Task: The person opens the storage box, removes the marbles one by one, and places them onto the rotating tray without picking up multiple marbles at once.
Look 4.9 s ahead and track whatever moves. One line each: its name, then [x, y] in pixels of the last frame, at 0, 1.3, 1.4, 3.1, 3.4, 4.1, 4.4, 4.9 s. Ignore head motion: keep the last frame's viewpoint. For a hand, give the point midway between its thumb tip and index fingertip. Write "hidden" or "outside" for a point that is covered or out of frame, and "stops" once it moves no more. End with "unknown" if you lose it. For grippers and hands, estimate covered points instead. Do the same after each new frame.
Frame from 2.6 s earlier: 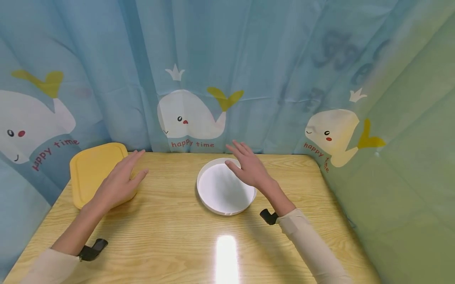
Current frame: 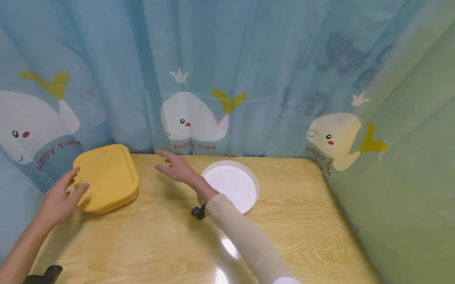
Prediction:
left hand: [80, 175] [73, 184] [73, 184] [78, 186] stops
right hand: [154, 159] [133, 171] stops

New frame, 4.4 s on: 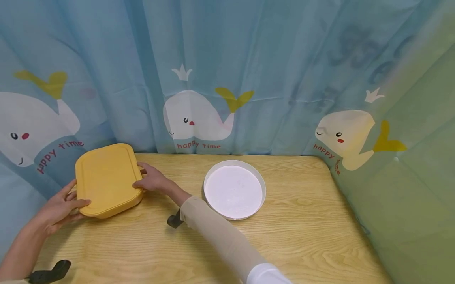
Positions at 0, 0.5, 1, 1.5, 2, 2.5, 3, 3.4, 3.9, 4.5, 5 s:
yellow storage box base: [112, 187] [113, 187] [119, 185] [130, 183] [143, 184] [151, 188] [157, 192] [162, 194] [165, 196] [168, 198] [170, 199]
yellow storage box lid: [108, 179] [110, 179] [117, 177] [129, 175] [142, 175] [150, 180] [156, 183] [161, 186] [165, 187] [167, 190] [169, 192]
left hand: [81, 188] [82, 187] [88, 185] [101, 183] [115, 182] [124, 185] [130, 185] [135, 187] [139, 189] [142, 191] [144, 194]
right hand: [133, 174] [135, 175] [143, 175] [154, 175] [166, 177] [174, 182] [181, 187] [184, 190] [188, 194] [191, 197] [192, 198]

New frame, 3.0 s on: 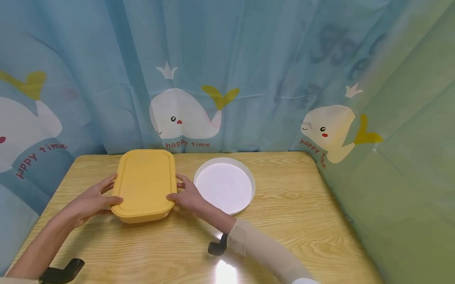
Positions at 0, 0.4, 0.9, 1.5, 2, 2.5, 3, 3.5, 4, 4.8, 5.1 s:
yellow storage box base: [146, 192] [150, 194] [154, 196] [157, 198] [159, 199] stops
yellow storage box lid: [144, 183] [149, 185] [154, 187] [156, 190] [158, 192] stops
left hand: [117, 186] [122, 188] [127, 189] [129, 192] [132, 194] [134, 197] stops
right hand: [170, 186] [174, 189] [178, 192] [181, 195] [182, 197] stops

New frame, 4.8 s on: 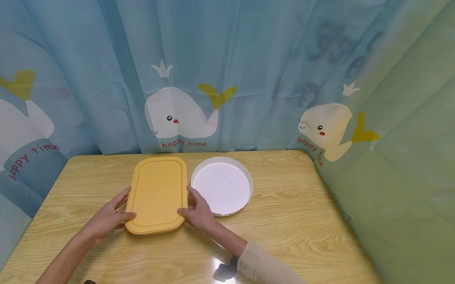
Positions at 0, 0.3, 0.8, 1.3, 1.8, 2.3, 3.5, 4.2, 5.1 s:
left hand: [133, 201] [132, 201] [131, 201] [131, 201] [131, 201] [131, 201] [155, 216] [159, 227] [160, 229]
right hand: [182, 198] [182, 198] [181, 198] [180, 198] [180, 204] [179, 208] stops

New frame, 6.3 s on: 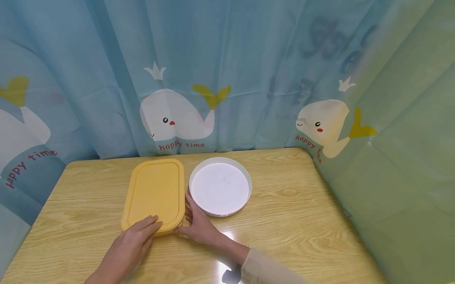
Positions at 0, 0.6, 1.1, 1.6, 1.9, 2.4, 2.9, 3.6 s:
yellow storage box lid: [154, 195] [154, 193] [153, 193] [153, 192] [153, 192] [151, 188] [146, 184] [127, 171]
left hand: [157, 231] [157, 229] [158, 223] [159, 226] [158, 224] [153, 221] [144, 213] [107, 197]

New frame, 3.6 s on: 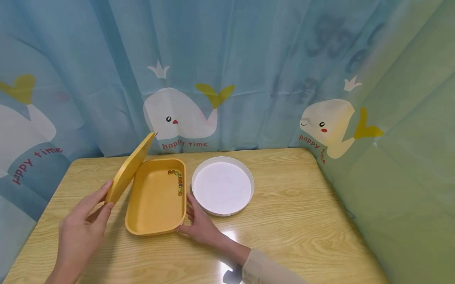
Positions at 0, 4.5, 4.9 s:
yellow storage box lid: [130, 170] [85, 217] [85, 217]

